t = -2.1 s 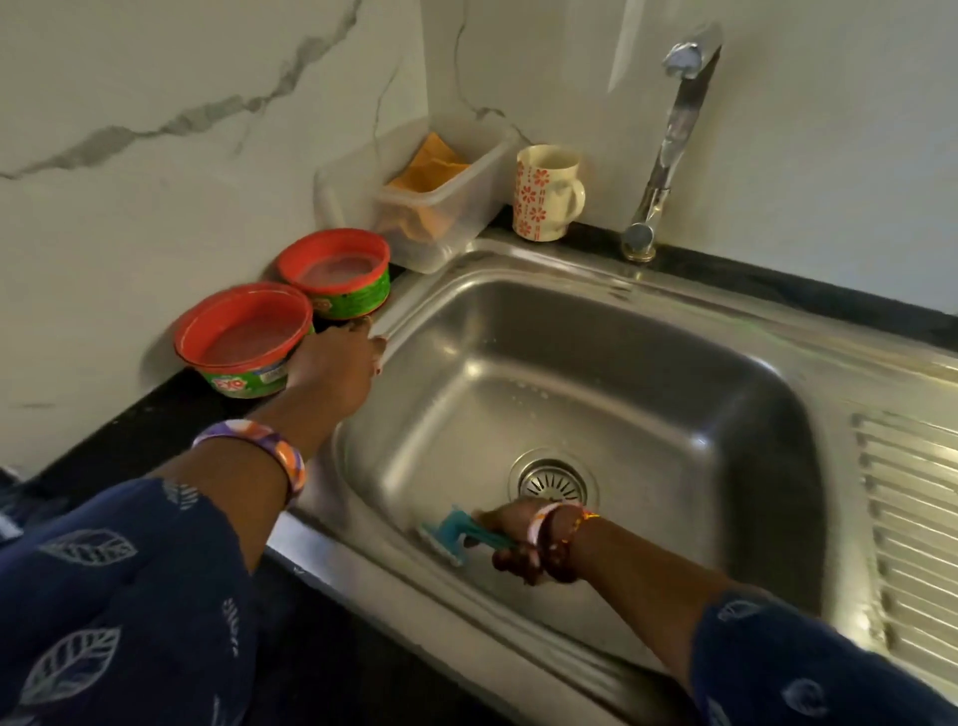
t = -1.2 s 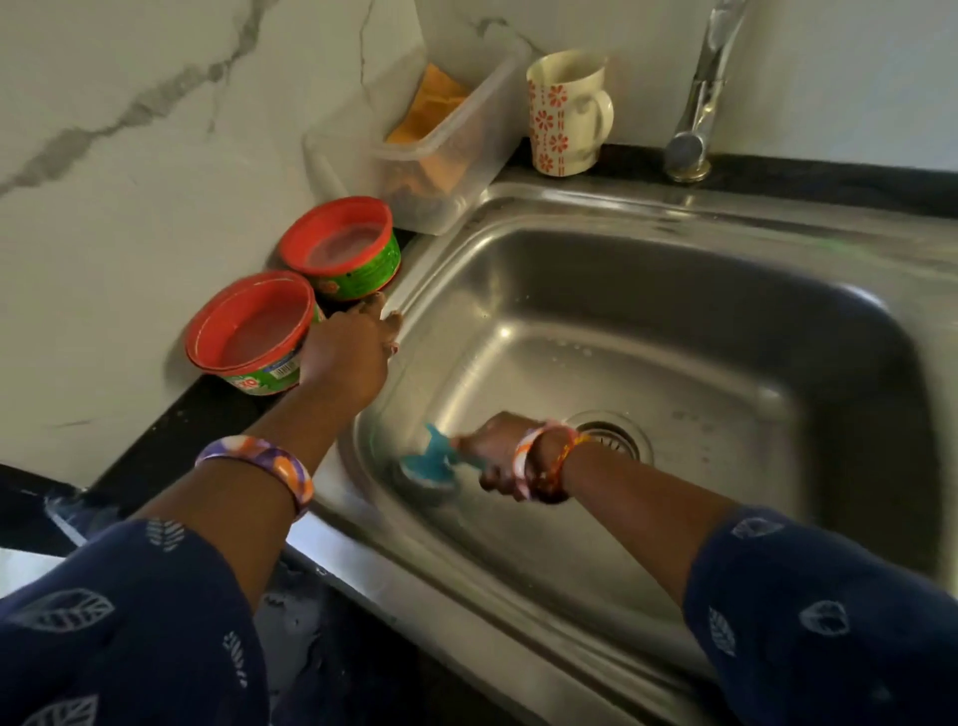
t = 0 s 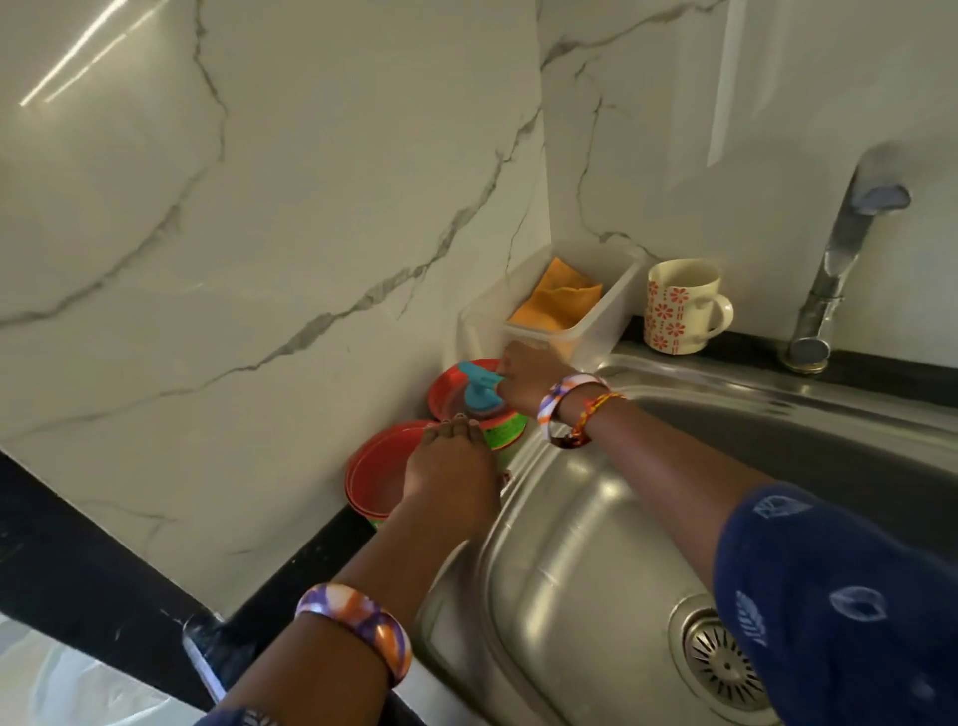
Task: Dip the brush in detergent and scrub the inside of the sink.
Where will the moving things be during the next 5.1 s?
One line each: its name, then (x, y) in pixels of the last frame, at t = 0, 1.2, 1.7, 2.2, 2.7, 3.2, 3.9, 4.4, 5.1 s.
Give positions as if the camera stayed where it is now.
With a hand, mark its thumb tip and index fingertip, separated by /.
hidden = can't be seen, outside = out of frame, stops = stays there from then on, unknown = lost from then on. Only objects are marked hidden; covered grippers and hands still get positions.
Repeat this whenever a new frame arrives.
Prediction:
blue scrubbing brush: (484, 388) (563, 638) (557, 624) (560, 623) (556, 616) (593, 514) (599, 488) (632, 449) (608, 496)
left hand: (505, 461)/(476, 403) (469, 571)/(464, 540) (480, 572)/(468, 506) (480, 568)/(470, 495) (481, 570)/(472, 495) (483, 570)/(473, 506) (501, 497)/(505, 476) (514, 476)/(531, 456) (519, 472)/(531, 455)
right hand: (500, 377)/(504, 366) (582, 630)/(595, 649) (582, 637)/(600, 653) (578, 619)/(591, 641) (573, 589)/(583, 610) (604, 522)/(608, 534) (618, 490)/(617, 502) (643, 469)/(627, 475) (617, 513)/(622, 512)

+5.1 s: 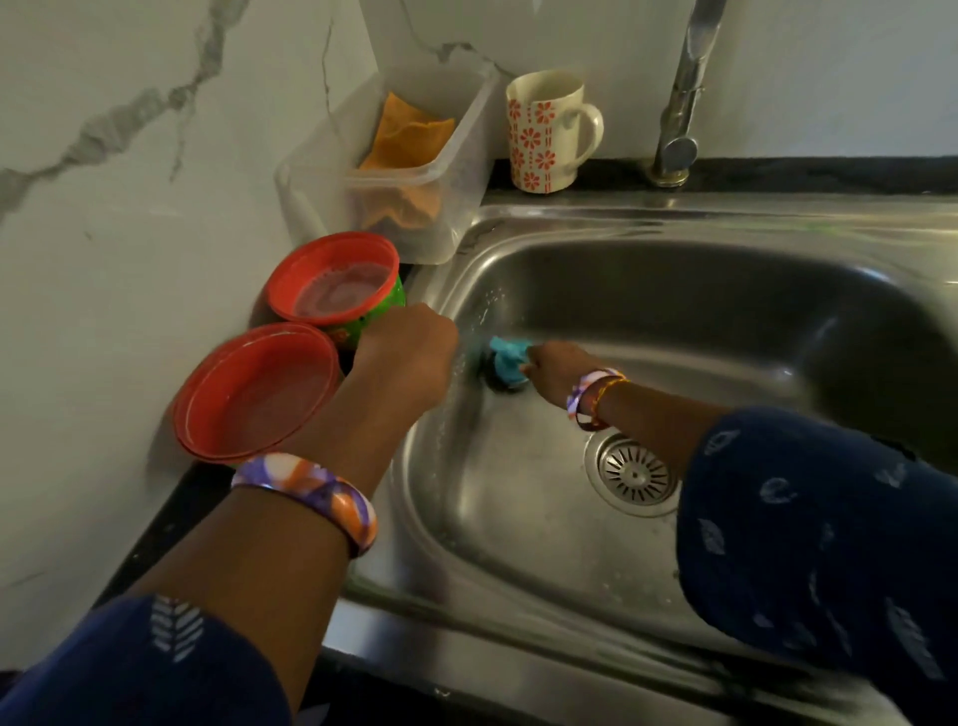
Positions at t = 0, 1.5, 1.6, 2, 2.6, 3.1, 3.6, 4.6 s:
blue scrubbing brush: (509, 362) hidden (744, 611) (489, 418) (532, 298) (528, 337) (828, 488) (328, 252)

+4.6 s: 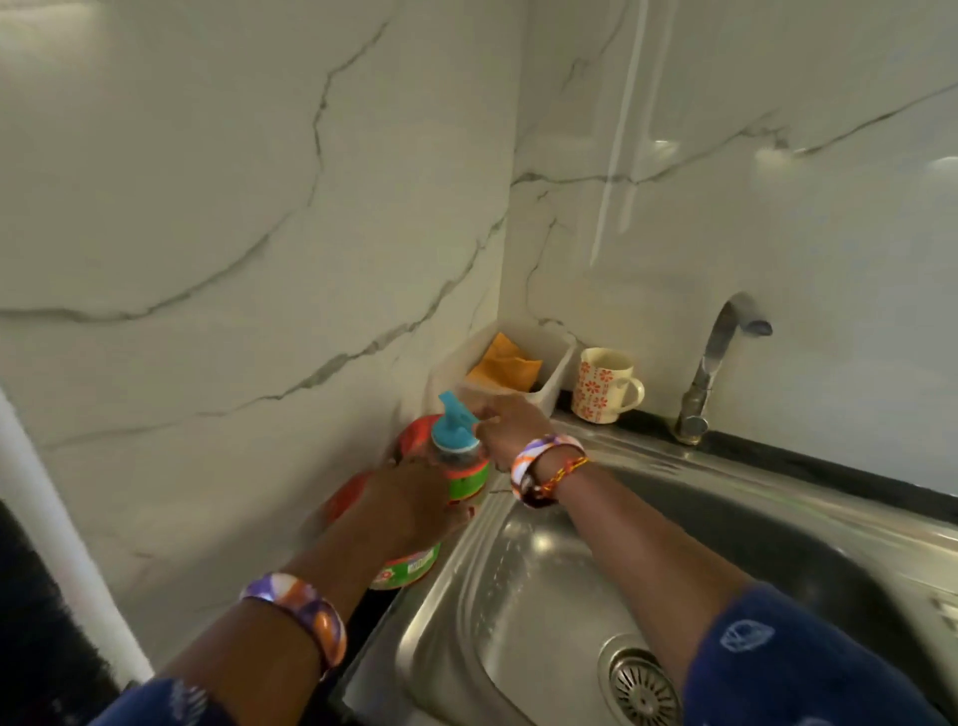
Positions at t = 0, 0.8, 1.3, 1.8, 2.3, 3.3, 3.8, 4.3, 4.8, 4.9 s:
blue scrubbing brush: (458, 427) (465, 411) (835, 496) (594, 432) (796, 483) (731, 460) (727, 466) (840, 496) (848, 497) (745, 468)
left hand: (476, 503)/(470, 455) (485, 483)/(466, 454) (532, 496)/(527, 487) (511, 494)/(514, 484) (509, 489)/(516, 486) (519, 487)/(527, 486) (517, 494)/(521, 487) (530, 487)/(536, 482) (513, 492)/(516, 485) (512, 490)/(515, 484)
right hand: (473, 427)/(469, 419) (503, 404)/(494, 419) (846, 500)/(853, 512) (626, 447)/(623, 446) (816, 490)/(825, 497) (739, 462)/(746, 467) (773, 475)/(770, 483) (846, 491)/(860, 500) (839, 486)/(858, 492) (765, 471)/(777, 475)

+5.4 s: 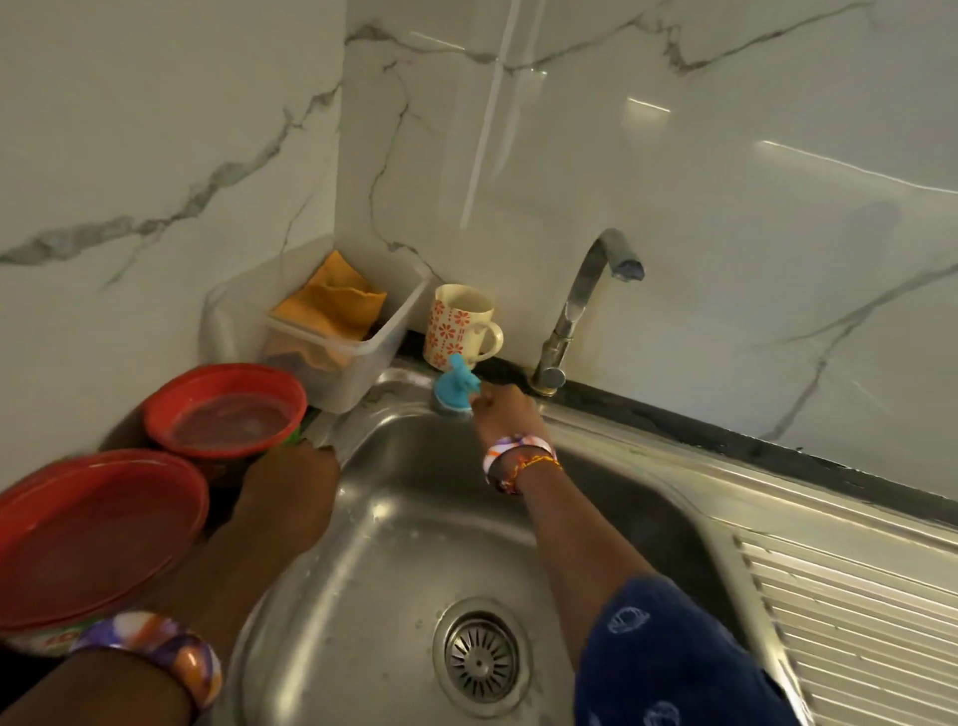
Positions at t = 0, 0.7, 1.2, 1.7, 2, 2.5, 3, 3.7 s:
blue scrubbing brush: (460, 386) (527, 403) (704, 464) (528, 410) (720, 467) (711, 464) (663, 448) (595, 428)
left hand: (329, 474)/(341, 456) (336, 476)/(344, 452) (337, 482)/(343, 456) (334, 484)/(344, 449) (339, 493)/(346, 458) (326, 486)/(330, 466) (343, 490)/(347, 456) (332, 492)/(349, 446)
right hand: (490, 400)/(488, 399) (535, 409)/(544, 411) (691, 453)/(710, 457) (549, 409)/(551, 415) (726, 459)/(736, 466) (734, 460)/(750, 465) (701, 455)/(694, 443) (617, 437)/(611, 425)

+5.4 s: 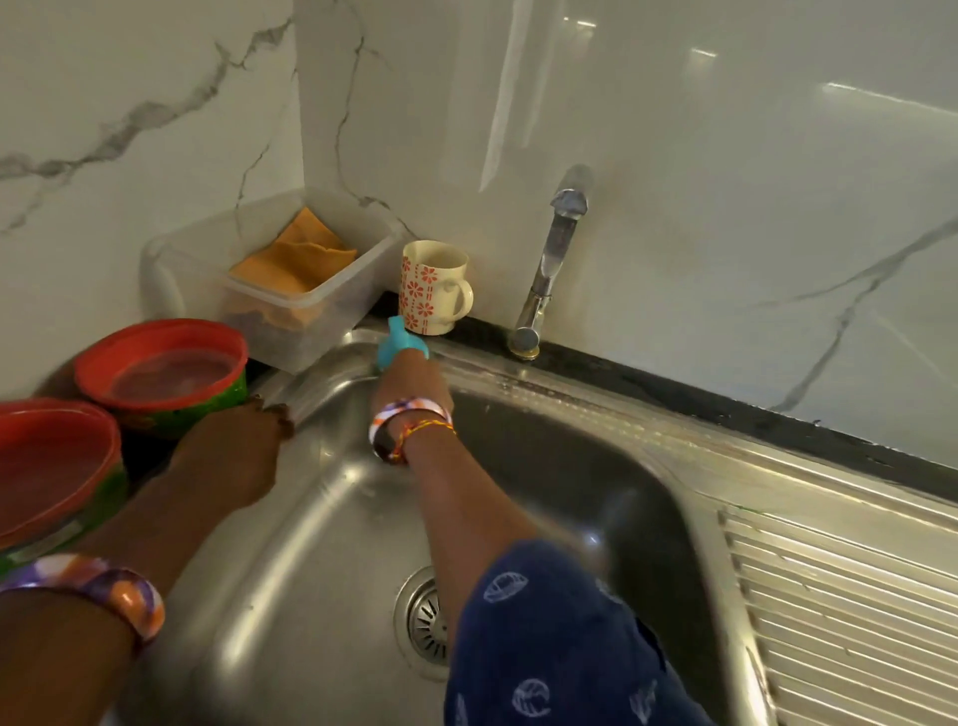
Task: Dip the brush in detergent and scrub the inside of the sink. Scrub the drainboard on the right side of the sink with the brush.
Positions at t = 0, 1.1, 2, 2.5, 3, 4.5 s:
blue scrubbing brush: (400, 346) (361, 347) (170, 364) (456, 316) (795, 467) (756, 478)
left hand: (290, 439)/(315, 393) (296, 466)/(312, 419) (92, 410)/(89, 402) (333, 413)/(346, 389) (718, 638)/(706, 533) (723, 654)/(704, 584)
right hand: (400, 369)/(409, 365) (366, 363)/(378, 353) (186, 357)/(183, 333) (495, 344)/(489, 314) (862, 493)/(842, 463) (793, 494)/(763, 471)

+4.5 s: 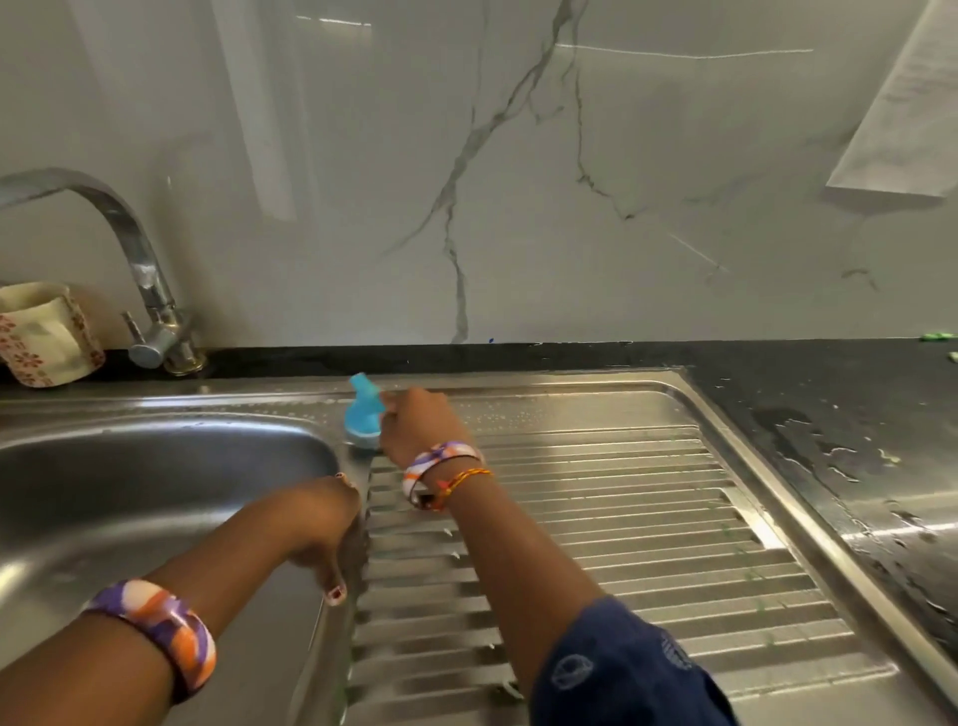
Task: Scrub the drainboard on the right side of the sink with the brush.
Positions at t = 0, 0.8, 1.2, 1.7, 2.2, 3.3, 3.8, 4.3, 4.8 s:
blue scrubbing brush: (367, 412) (416, 397) (556, 368) (427, 370) (682, 392) (603, 418) (552, 415) (449, 407) (669, 409)
left hand: (352, 580)/(362, 522) (345, 558)/(358, 500) (355, 581)/(369, 492) (371, 546)/(368, 513) (359, 576)/(361, 474) (348, 580)/(352, 498) (352, 576)/(353, 489) (350, 577)/(357, 520) (353, 578)/(358, 503)
right hand: (392, 414)/(385, 403) (427, 407)/(423, 396) (583, 370)/(582, 365) (434, 373)/(431, 366) (696, 393)/(697, 384) (590, 423)/(599, 417) (584, 422)/(577, 426) (448, 419)/(455, 417) (689, 421)/(697, 420)

